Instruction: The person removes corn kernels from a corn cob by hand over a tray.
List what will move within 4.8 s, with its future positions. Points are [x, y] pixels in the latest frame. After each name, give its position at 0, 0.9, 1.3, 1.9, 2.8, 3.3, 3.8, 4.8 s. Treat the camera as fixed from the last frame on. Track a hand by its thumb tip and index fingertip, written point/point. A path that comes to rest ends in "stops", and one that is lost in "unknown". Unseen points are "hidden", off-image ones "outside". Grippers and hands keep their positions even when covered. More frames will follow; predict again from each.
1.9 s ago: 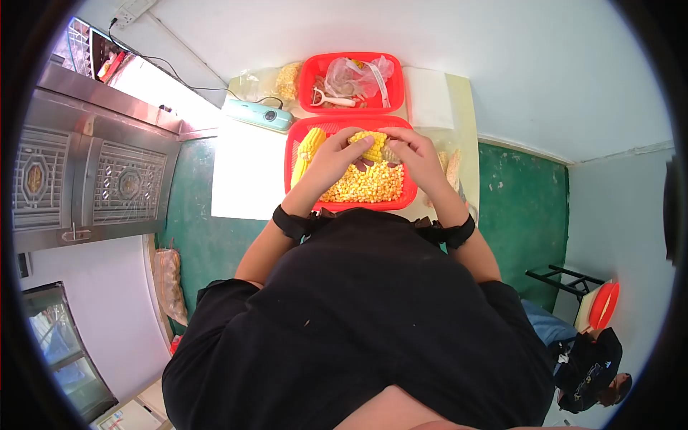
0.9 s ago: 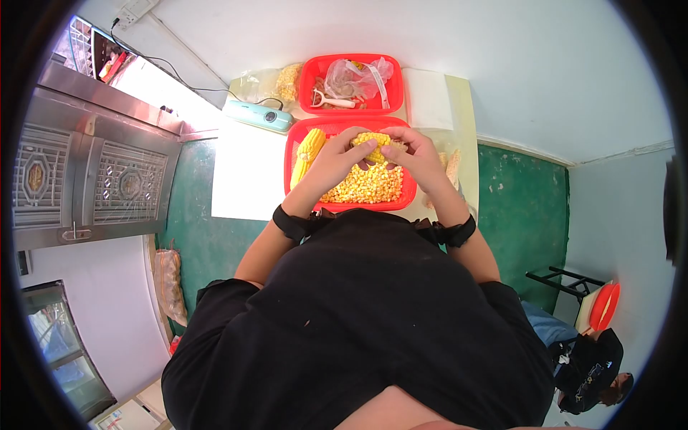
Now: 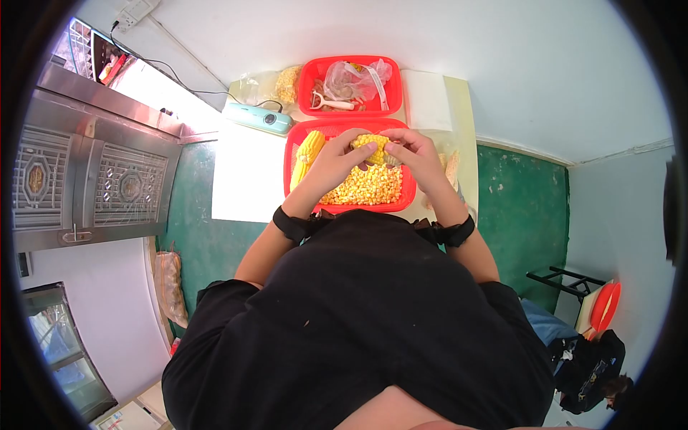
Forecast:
left hand: [374, 145]/[376, 140] [371, 145]/[375, 139] [368, 144]/[366, 136] [356, 125]/[362, 142] [363, 133]/[366, 140] [359, 129]/[364, 137] stops

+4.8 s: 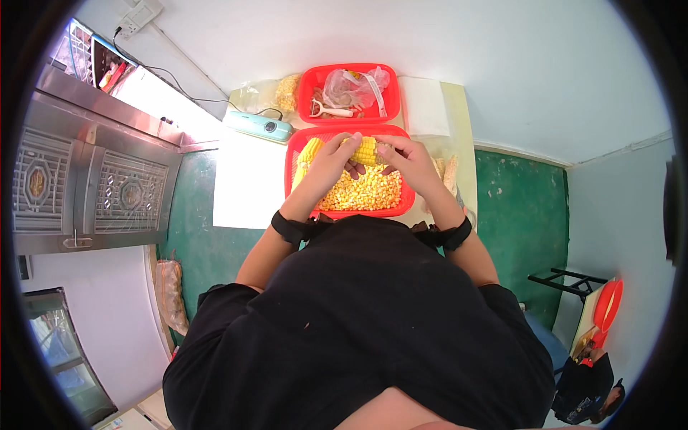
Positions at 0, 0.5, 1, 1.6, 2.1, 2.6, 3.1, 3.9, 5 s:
partly shelled yellow corn cob: [365, 150] [360, 149] [365, 139] [356, 150] [354, 155] [360, 148] [362, 139] [358, 141] [353, 139]
left hand: [357, 134]/[366, 146] [349, 133]/[355, 142] [348, 120]/[353, 132] [342, 129]/[354, 147] [341, 134]/[353, 152] [346, 129]/[360, 144] [348, 124]/[359, 131] [339, 119]/[358, 138] [334, 117]/[350, 139]
right hand: [379, 149]/[373, 139] [377, 159]/[378, 150] [387, 166]/[394, 155] [364, 164]/[372, 148] [366, 168]/[371, 154] [374, 160]/[377, 147] [381, 149]/[385, 131] [379, 152]/[378, 135] [386, 156]/[390, 145]

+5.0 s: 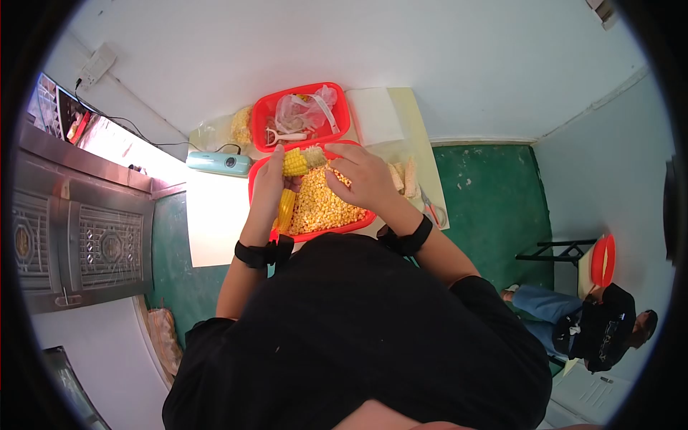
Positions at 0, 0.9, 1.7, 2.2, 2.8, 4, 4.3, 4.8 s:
partly shelled yellow corn cob: [299, 161] [304, 167] [308, 174] [310, 178] [308, 168] [297, 167] [295, 167] [304, 175]
left hand: [278, 145]/[297, 162] [286, 151]/[304, 165] [294, 157]/[308, 171] [299, 161]/[309, 174] [295, 156]/[302, 168] [280, 153]/[293, 169] [277, 152]/[293, 169] [289, 158]/[304, 174]
right hand: [330, 172]/[332, 161] [323, 177]/[319, 167] [321, 174]/[322, 167] [323, 182]/[325, 173] [322, 174]/[319, 163] [334, 158]/[334, 154] [318, 167]/[322, 152] [315, 176]/[317, 163]

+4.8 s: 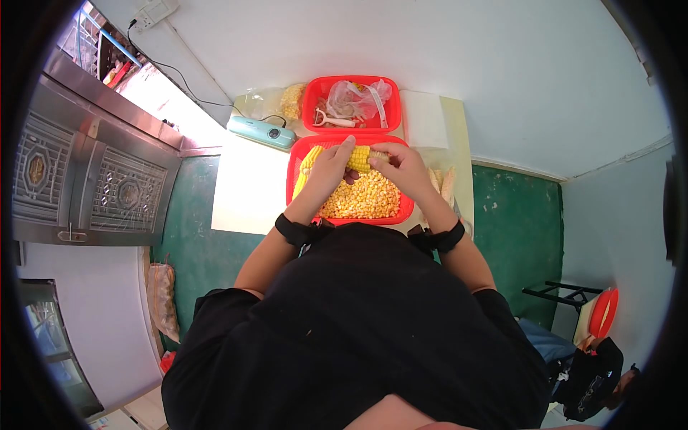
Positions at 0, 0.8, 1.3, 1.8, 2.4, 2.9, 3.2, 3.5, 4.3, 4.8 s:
left hand: [351, 138]/[360, 157] [350, 135]/[358, 153] [352, 137]/[356, 156] [342, 134]/[353, 153] [366, 146]/[369, 152] [365, 146]/[367, 157] [360, 142]/[361, 155] [364, 146]/[360, 158] [359, 142]/[357, 154] [358, 148]/[358, 164]
right hand: [372, 161]/[375, 149] [380, 155]/[381, 149] [378, 160]/[377, 153] [398, 156]/[400, 142] [383, 152]/[379, 150] [382, 155]/[375, 152] [382, 156]/[379, 143] [382, 164]/[380, 154] [376, 161]/[381, 146] [377, 165]/[376, 158]

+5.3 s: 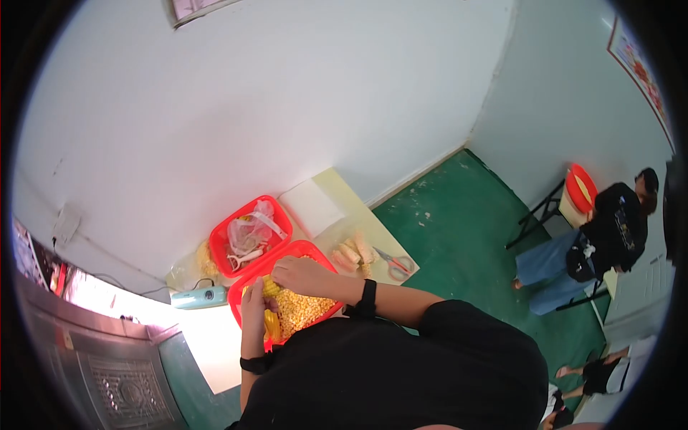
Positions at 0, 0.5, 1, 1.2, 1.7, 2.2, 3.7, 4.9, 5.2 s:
partly shelled yellow corn cob: [271, 286] [246, 289] [266, 291] [266, 291] [263, 291] [263, 285] [251, 283] [266, 285] [269, 285]
left hand: [258, 279]/[268, 289] [229, 283]/[242, 288] [249, 281]/[267, 289] [249, 282]/[268, 290] [247, 282]/[264, 292] [248, 276]/[263, 290] [233, 277]/[253, 290] [260, 279]/[266, 281] [263, 278]/[271, 282]
right hand: [280, 284]/[281, 279] [288, 276]/[293, 272] [275, 294]/[275, 285] [274, 289]/[274, 283] [274, 293]/[275, 285] [276, 284]/[272, 277] [279, 282]/[274, 272] [272, 278]/[271, 273] [271, 272]/[275, 269]

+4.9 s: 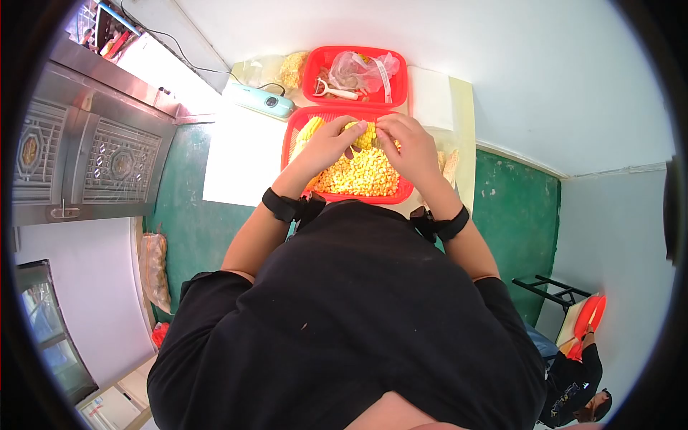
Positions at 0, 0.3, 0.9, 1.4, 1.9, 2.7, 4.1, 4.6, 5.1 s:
left hand: [365, 124]/[364, 131] [369, 126]/[368, 135] [362, 126]/[358, 132] [362, 127]/[360, 134] [358, 122]/[358, 137] [366, 131]/[366, 134] [373, 141]/[371, 130] [380, 149]/[377, 130] [374, 140]/[372, 129]
right hand: [380, 134]/[383, 127] [384, 126]/[390, 127] [400, 121]/[397, 125] [372, 134]/[370, 131] [376, 136]/[376, 125] [381, 134]/[374, 131] [384, 137]/[377, 135] [384, 137]/[377, 135] [395, 132]/[387, 126]

